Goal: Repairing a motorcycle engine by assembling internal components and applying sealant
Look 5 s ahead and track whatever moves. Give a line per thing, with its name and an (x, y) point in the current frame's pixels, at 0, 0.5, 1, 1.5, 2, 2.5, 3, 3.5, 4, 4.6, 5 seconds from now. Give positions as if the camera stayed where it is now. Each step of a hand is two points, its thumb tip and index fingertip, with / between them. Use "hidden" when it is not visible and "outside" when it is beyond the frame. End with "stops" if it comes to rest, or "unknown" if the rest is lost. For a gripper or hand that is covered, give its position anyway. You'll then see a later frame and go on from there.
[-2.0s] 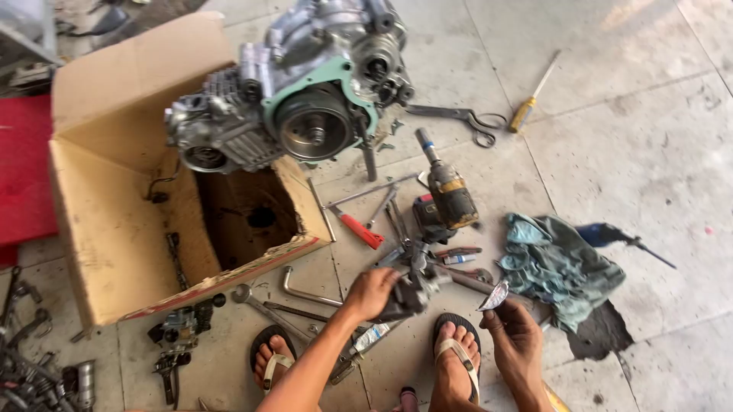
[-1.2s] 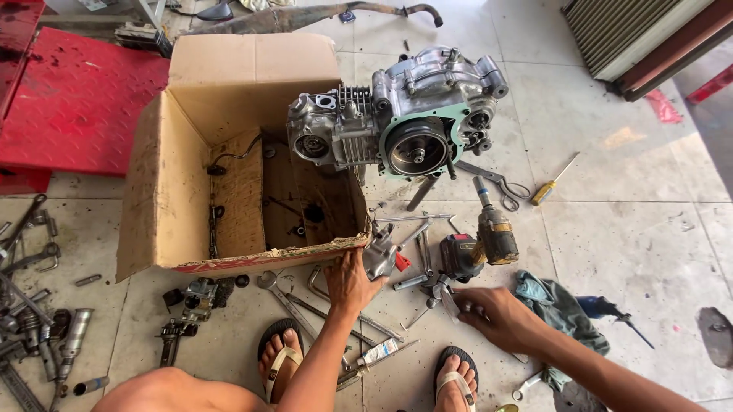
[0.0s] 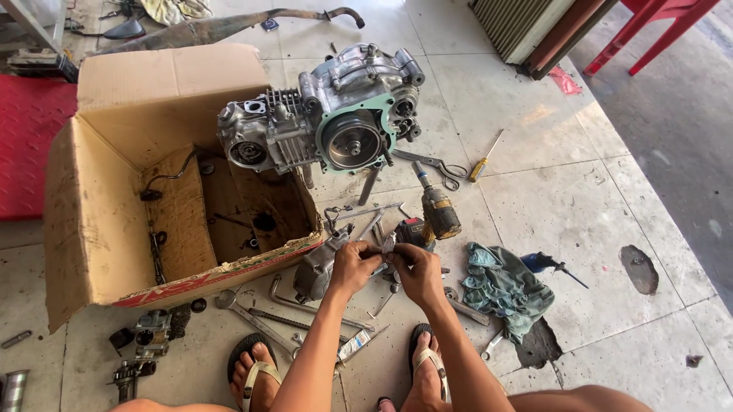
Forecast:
grey metal engine side cover with stator and wire: (316, 271) (316, 271) (316, 271) (316, 271) (316, 271) (316, 271) (342, 253) (349, 265) (352, 279) stops
small crumpled silver sealant tube: (388, 244) (398, 235) (410, 234) (417, 235) (427, 235) (405, 233) (383, 248) (375, 250) (374, 248) (380, 259) (380, 260)
left hand: (384, 258)/(382, 256) (394, 252)/(394, 250) (410, 250)/(400, 262) (415, 244)/(411, 255) (423, 246)/(422, 251) (401, 245)/(397, 247) (355, 268)/(326, 235) (365, 274)/(338, 235) (366, 265)/(360, 247) (357, 261)/(360, 258) (357, 261)/(360, 259)
right hand: (392, 256)/(389, 254) (402, 248)/(400, 244) (414, 239)/(410, 240) (420, 238)/(421, 233) (431, 236)/(426, 235) (406, 238)/(403, 233) (385, 251)/(383, 244) (371, 252)/(372, 244) (372, 251)/(374, 245) (381, 258)/(385, 256) (378, 259)/(382, 256)

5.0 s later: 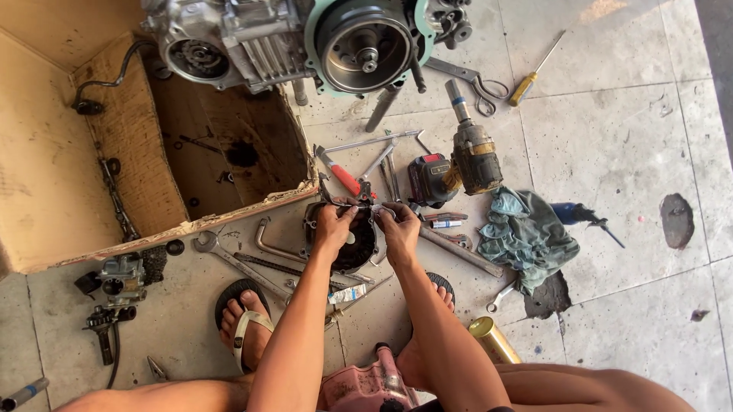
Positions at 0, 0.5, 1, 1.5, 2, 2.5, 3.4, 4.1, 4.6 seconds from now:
small crumpled silver sealant tube: (383, 211) (380, 210) (382, 209) (370, 213) (367, 212) (361, 206) stops
left hand: (354, 210)/(358, 207) (354, 209)/(355, 206) (351, 208)/(350, 204) (349, 208)/(343, 207) (351, 199)/(345, 206) (347, 199)/(344, 206) (340, 198)/(346, 206) (353, 207)/(345, 208) (353, 208)/(346, 208)
right hand: (380, 209)/(386, 205) (378, 209)/(380, 203) (387, 207)/(388, 204) (371, 209)/(375, 204) (372, 208)/(375, 204) (367, 205)/(368, 199) stops

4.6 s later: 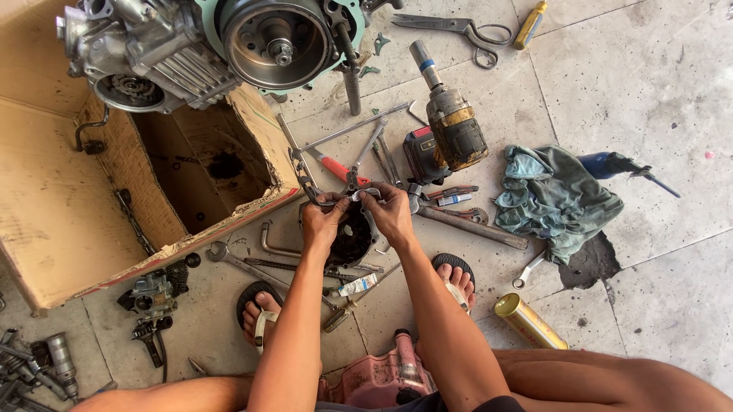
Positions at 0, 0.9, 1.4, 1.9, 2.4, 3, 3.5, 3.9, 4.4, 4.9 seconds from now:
grey metal engine side cover with stator and wire: (345, 233) (346, 235) (344, 234) (338, 231) (327, 227) (336, 231) (343, 234) (344, 254) stops
small crumpled silver sealant tube: (366, 193) (373, 193) (365, 196) hidden hidden (383, 188) (414, 240) stops
green patterned rag: (557, 200) (557, 200) (557, 200) (557, 200) (557, 200) (557, 200) (557, 200) (516, 200) (517, 221) (526, 234)
left hand: (349, 200)/(343, 200) (343, 204)/(339, 203) (346, 200)/(342, 200) (349, 200)/(347, 199) (347, 198)/(345, 197) (347, 199)/(346, 197) (347, 202)/(336, 209) (420, 215)/(406, 212) (489, 251)/(484, 237) (488, 240)/(480, 224)
right hand: (359, 194)/(361, 189) (369, 193)/(370, 188) (364, 199)/(359, 194) (365, 198)/(362, 195) (361, 192)/(356, 189) (383, 191)/(378, 185) (512, 219)/(549, 196) (550, 192)/(541, 193) (498, 226)/(486, 225) (503, 236)/(502, 225)

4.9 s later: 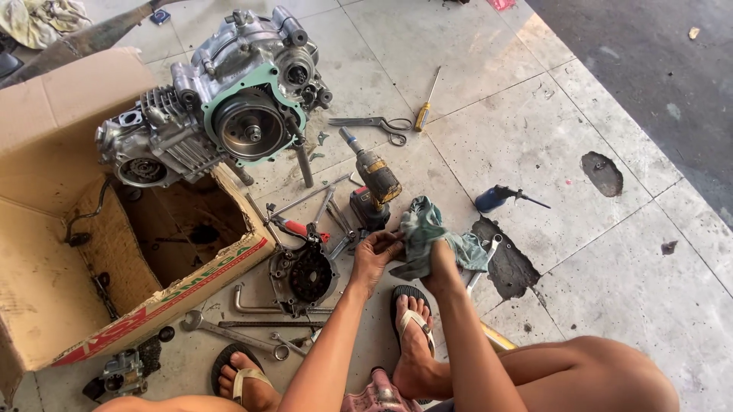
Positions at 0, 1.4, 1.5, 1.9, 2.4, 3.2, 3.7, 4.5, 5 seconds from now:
grey metal engine side cover with stator and wire: (305, 275) (300, 270) (302, 271) (302, 276) (306, 276) (305, 255) (310, 254) (259, 330) (246, 340)
left hand: (405, 246)/(398, 237) (288, 256)/(278, 251) (290, 255)/(285, 245) (300, 246)/(298, 247) (307, 253)/(308, 249) (306, 245)/(308, 241) (293, 264)/(289, 219) (270, 309)/(249, 288) (270, 313)/(243, 294)
right hand: (410, 236)/(411, 233) (408, 239)/(425, 240) (348, 262)/(358, 252) (308, 269)/(318, 256) (306, 252)/(311, 251) (303, 254)/(306, 238) (309, 247)/(305, 222) (279, 277)/(279, 261) (280, 270)/(272, 258)

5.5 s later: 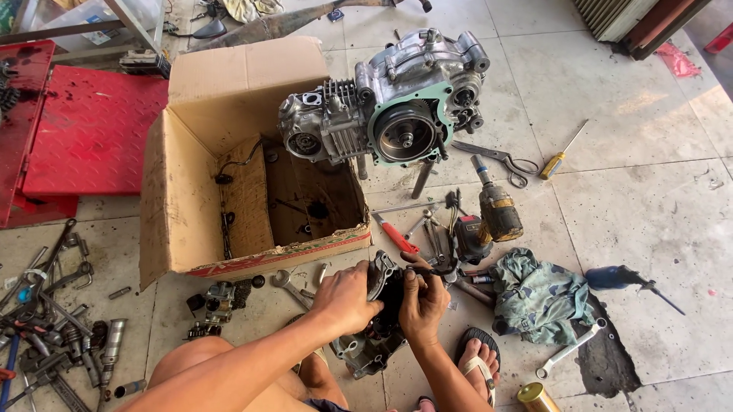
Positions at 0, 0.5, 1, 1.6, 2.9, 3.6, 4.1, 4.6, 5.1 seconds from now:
grey metal engine side cover with stator and wire: (378, 319) (373, 320) (375, 319) (371, 302) (395, 274) (350, 248) (350, 233) (355, 220) (348, 216)
green patterned rag: (539, 295) (539, 295) (539, 295) (539, 295) (459, 279) (453, 272) (443, 274) (427, 279) (428, 273)
left hand: (375, 304)/(362, 279) (371, 307)/(354, 287) (370, 303)/(356, 281) (362, 296)/(359, 256) (385, 267)/(376, 238) (335, 240)/(329, 220) (334, 224)/(332, 218) (343, 202)/(313, 198) (334, 191)/(306, 195)
right hand: (410, 273)/(410, 268) (400, 267)/(396, 261) (392, 258)/(388, 254) (392, 278)/(403, 235) (489, 266)/(480, 262) (457, 263)/(457, 256) (415, 283)/(437, 275) (427, 314)/(437, 285) (424, 275)/(428, 276)

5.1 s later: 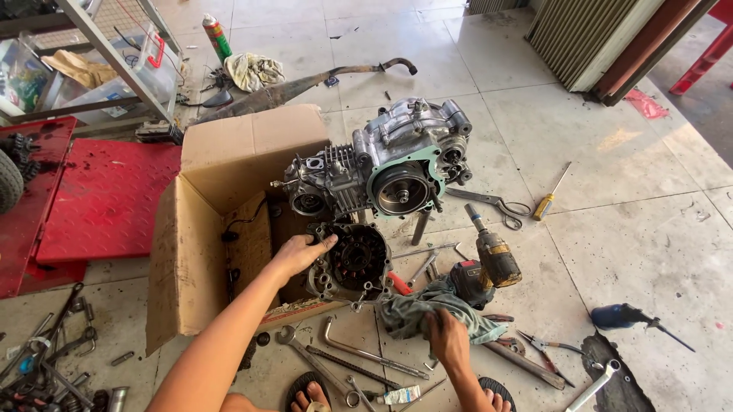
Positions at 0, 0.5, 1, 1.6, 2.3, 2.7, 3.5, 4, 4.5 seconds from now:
green patterned rag: (433, 314) (436, 307) (437, 306) (454, 305) (458, 297) (478, 286) (461, 295) (324, 289) (396, 313)
left hand: (336, 238)/(308, 242) (335, 241)/(305, 248) (329, 235)/(311, 220) (423, 267)/(428, 291) (454, 274)/(451, 284) (470, 308)/(457, 288) (297, 245)/(301, 241) (322, 237)/(323, 262) (322, 236)/(318, 264)
right hand: (429, 316)/(433, 318) (444, 290)/(434, 282) (444, 293)/(433, 290) (427, 313)/(417, 283) (409, 329)/(408, 338) (501, 293)/(454, 277) (494, 282)/(486, 266) (334, 307)/(332, 290) (424, 332)/(416, 321)

